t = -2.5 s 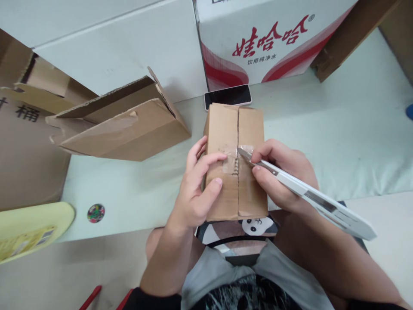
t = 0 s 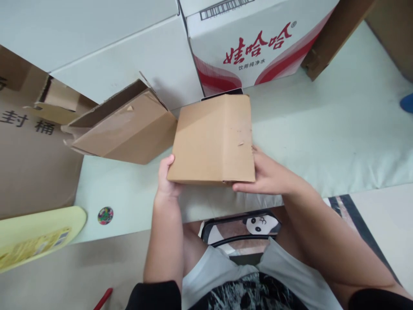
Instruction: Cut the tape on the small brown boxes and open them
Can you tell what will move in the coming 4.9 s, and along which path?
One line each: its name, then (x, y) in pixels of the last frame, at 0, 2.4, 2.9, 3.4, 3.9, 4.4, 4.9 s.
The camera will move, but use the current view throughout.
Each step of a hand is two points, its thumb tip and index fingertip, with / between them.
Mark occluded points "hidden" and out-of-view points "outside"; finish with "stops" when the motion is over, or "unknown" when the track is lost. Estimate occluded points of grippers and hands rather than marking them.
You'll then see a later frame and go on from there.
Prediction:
small brown cardboard box: (213, 140) (214, 188) (206, 132) (199, 114) (215, 119) (214, 120) (216, 123)
white utility knife: hidden hidden (242, 173) (336, 135) (282, 166) (267, 170) (273, 169)
right hand: (227, 186)/(227, 174) (271, 123)/(264, 135) (239, 156)/(241, 155) (316, 114)/(302, 122) (252, 142)/(249, 138) (249, 143)/(247, 138) (249, 144)/(247, 140)

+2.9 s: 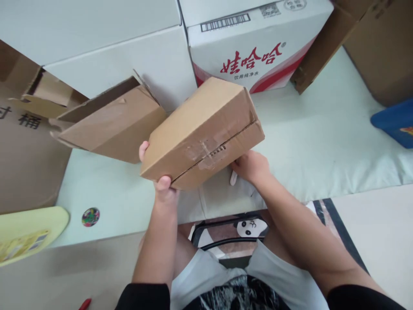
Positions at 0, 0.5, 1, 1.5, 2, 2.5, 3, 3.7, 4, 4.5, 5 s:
small brown cardboard box: (202, 135) (196, 118) (211, 123) (209, 125) (212, 127) (210, 127) (206, 126) (207, 127) (207, 129) (215, 137) (216, 138)
white utility knife: (234, 176) (317, 142) (275, 170) (267, 172) (271, 172) (273, 176) (311, 163) (247, 154) (254, 160) stops
left hand: (167, 176)/(151, 143) (163, 170)/(150, 139) (181, 175)/(157, 148) (188, 178)/(158, 153) (204, 182)/(164, 157) (198, 180)/(161, 156) (178, 173)/(154, 150) (179, 172)/(154, 148) (179, 171)/(158, 148) (196, 178)/(168, 146) (197, 179)/(169, 144)
right hand: (232, 160)/(234, 159) (300, 125)/(289, 131) (244, 146)/(241, 143) (241, 147)/(239, 142) (241, 148)/(240, 144) (232, 160)/(229, 159) (272, 146)/(287, 141) (247, 155)/(248, 145) (246, 143)/(245, 144) (258, 140)/(259, 131) (258, 140)/(263, 129)

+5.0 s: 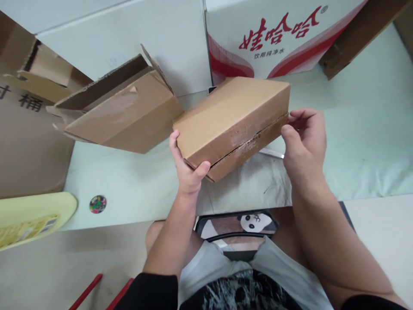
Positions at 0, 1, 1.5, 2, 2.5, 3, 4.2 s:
left hand: (209, 172)/(178, 132) (212, 171)/(181, 132) (212, 172)/(181, 132) (211, 172)/(181, 132) (211, 172)/(183, 132) (214, 172)/(184, 131) (184, 167)/(166, 126)
right hand: (280, 130)/(288, 117) (281, 131)/(285, 122) (282, 130)/(287, 123) (283, 130)/(287, 124) (281, 131)/(287, 124) (280, 132)/(287, 124) (291, 122)/(270, 119)

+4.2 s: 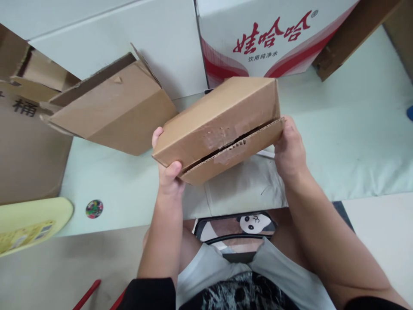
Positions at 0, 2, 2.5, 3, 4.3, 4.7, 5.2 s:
small brown cardboard box: (223, 129) (228, 170) (175, 171) (179, 213) (189, 212) (190, 212) (194, 212)
right hand: (284, 125)/(265, 121) (259, 190)/(246, 135) (215, 241)/(196, 175) (219, 260)/(201, 223) (231, 274)/(215, 212) (230, 266)/(214, 208) (237, 259)/(218, 198)

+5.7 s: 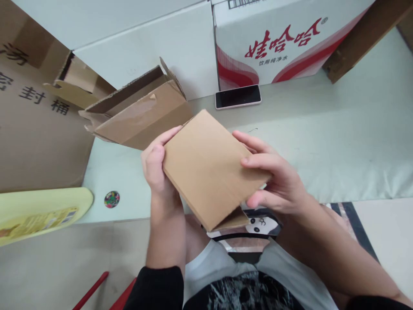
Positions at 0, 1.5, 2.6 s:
right hand: (241, 212)/(235, 171) (258, 146)/(256, 146) (249, 152)/(250, 147)

